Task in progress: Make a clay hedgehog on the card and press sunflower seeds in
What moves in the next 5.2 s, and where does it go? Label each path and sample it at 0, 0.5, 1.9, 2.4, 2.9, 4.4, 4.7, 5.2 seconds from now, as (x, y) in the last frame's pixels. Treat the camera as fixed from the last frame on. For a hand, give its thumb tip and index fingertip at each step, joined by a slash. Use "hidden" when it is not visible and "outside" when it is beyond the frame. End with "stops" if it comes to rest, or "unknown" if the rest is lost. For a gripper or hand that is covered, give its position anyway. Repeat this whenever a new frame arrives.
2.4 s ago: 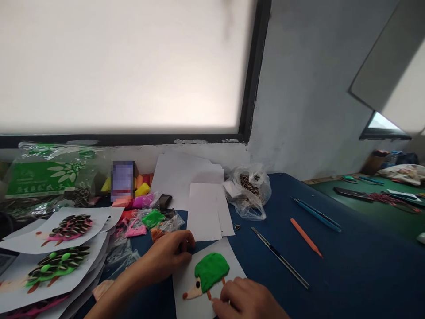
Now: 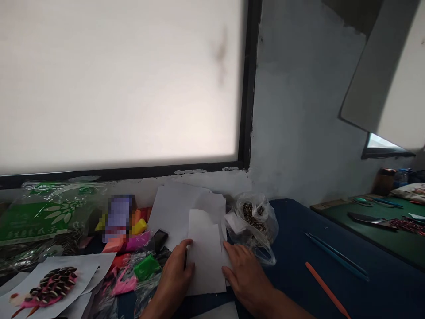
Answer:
white card with green clay hedgehog: (220, 313) (220, 313) (220, 313) (220, 313) (220, 313) outside outside outside
small stack of blank white cards: (205, 253) (202, 256) (182, 246) (182, 247) (182, 249) (176, 248) stops
handful of sunflower seeds: hidden hidden hidden hidden (247, 226) (222, 284) (225, 287) (230, 287)
left hand: (187, 264)/(191, 241) (190, 245)/(188, 237) (207, 272)/(214, 255) (209, 274)/(213, 256) (209, 273)/(213, 254) (187, 304)/(197, 312) (186, 311)/outside outside
right hand: (226, 265)/(221, 243) (215, 252)/(212, 233) unknown

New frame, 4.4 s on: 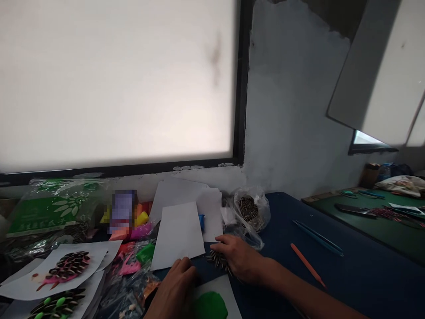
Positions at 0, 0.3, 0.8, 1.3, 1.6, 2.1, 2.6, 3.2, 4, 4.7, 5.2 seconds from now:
white card with green clay hedgehog: (212, 304) (213, 315) outside outside outside outside outside outside stops
striped sunflower seed: hidden hidden hidden hidden hidden (198, 310) (192, 313) (197, 293) (191, 316) stops
left hand: (188, 278)/(197, 285) (188, 284)/(195, 293) (188, 297)/(195, 306) (188, 304)/(195, 311) (188, 302)/(194, 308) (187, 309)/(196, 309) (190, 307)/(192, 312) (191, 302)/(196, 296) (176, 308)/(188, 310) (171, 314)/(189, 310) (172, 313)/outside
right hand: (227, 252)/(209, 244) (234, 260)/(219, 253) (224, 291)/(216, 298) (241, 273)/(235, 276) (239, 267)/(233, 273) (205, 305)/(195, 315) (201, 312)/outside (200, 291)/(195, 300) (199, 308)/outside (198, 310)/outside (196, 309)/outside

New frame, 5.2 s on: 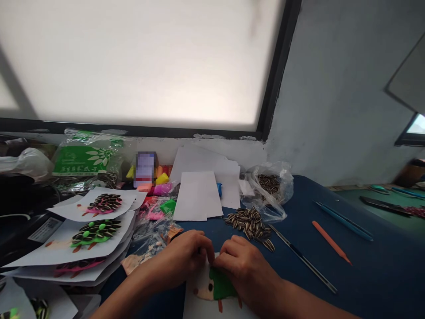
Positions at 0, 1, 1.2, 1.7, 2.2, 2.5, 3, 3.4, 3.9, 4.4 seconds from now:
striped sunflower seed: hidden hidden hidden hidden hidden (228, 221) (219, 267) (215, 271) stops
right hand: (217, 259)/(215, 269) (219, 261)/(217, 270) (218, 264)/(216, 270) (235, 224)/(228, 227) (230, 218)/(228, 222) (235, 220)/(232, 225) (222, 261)/(219, 274) (221, 264)/(218, 277) (222, 264)/(218, 277) (218, 266)/(220, 280)

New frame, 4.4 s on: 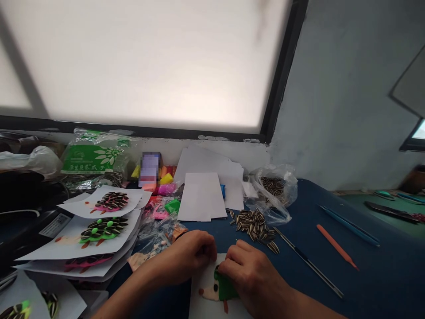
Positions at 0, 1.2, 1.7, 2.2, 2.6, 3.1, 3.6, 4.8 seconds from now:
striped sunflower seed: hidden (234, 223) (220, 261) (221, 266) stops
left hand: (205, 260)/(213, 266) (224, 267)/(215, 263) (223, 271)/(211, 264) (222, 270)/(212, 265) (221, 270)/(210, 266) (222, 269)/(211, 266) (220, 263)/(212, 263) (210, 262)/(217, 263)
right hand: (223, 267)/(226, 281) (239, 227)/(234, 231) (228, 258)/(220, 266) (231, 265)/(219, 268) (232, 268)/(217, 270) (233, 270)/(216, 271) (236, 266)/(215, 264) (237, 217)/(234, 223)

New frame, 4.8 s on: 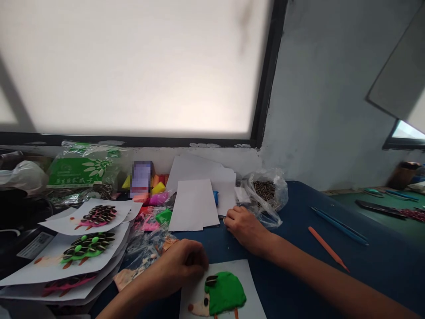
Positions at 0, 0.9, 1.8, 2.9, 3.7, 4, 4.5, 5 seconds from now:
striped sunflower seed: hidden (215, 282) (208, 291) (208, 285) (212, 290) stops
left hand: (200, 273)/(207, 274) (201, 274)/(206, 274) (199, 277)/(205, 274) (206, 286)/(204, 274) (209, 288)/(204, 278) (209, 285)/(204, 281) (208, 285)/(205, 278) (197, 255)/(201, 263)
right hand: (228, 223)/(226, 230) (220, 277)/(211, 290) (214, 282)/(213, 296) (217, 282)/(217, 292) (221, 288)/(221, 288) (220, 283)/(219, 290) (220, 283)/(219, 285) (244, 224)/(238, 228)

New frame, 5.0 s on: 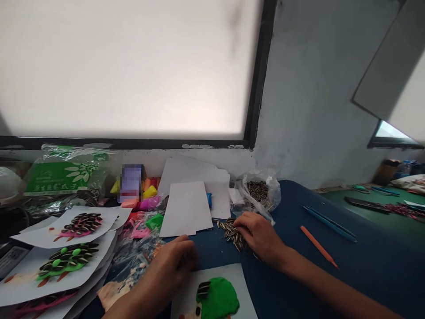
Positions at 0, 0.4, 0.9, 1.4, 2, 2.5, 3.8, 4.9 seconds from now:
striped sunflower seed: hidden hidden hidden hidden (215, 258) (226, 232) (209, 297) (203, 300)
left hand: (190, 261)/(193, 268) (194, 266)/(196, 272) (198, 259)/(195, 266) (198, 256)/(195, 266) (197, 258)/(196, 265) (197, 257)/(196, 267) (176, 270)/(195, 264) (198, 300)/(190, 285)
right hand: (238, 225)/(232, 230) (232, 233)/(229, 237) (235, 226)/(232, 230) (228, 237)/(226, 241) (221, 254)/(217, 260) (232, 232)/(228, 238) (214, 289)/(212, 305) (210, 290)/(210, 306)

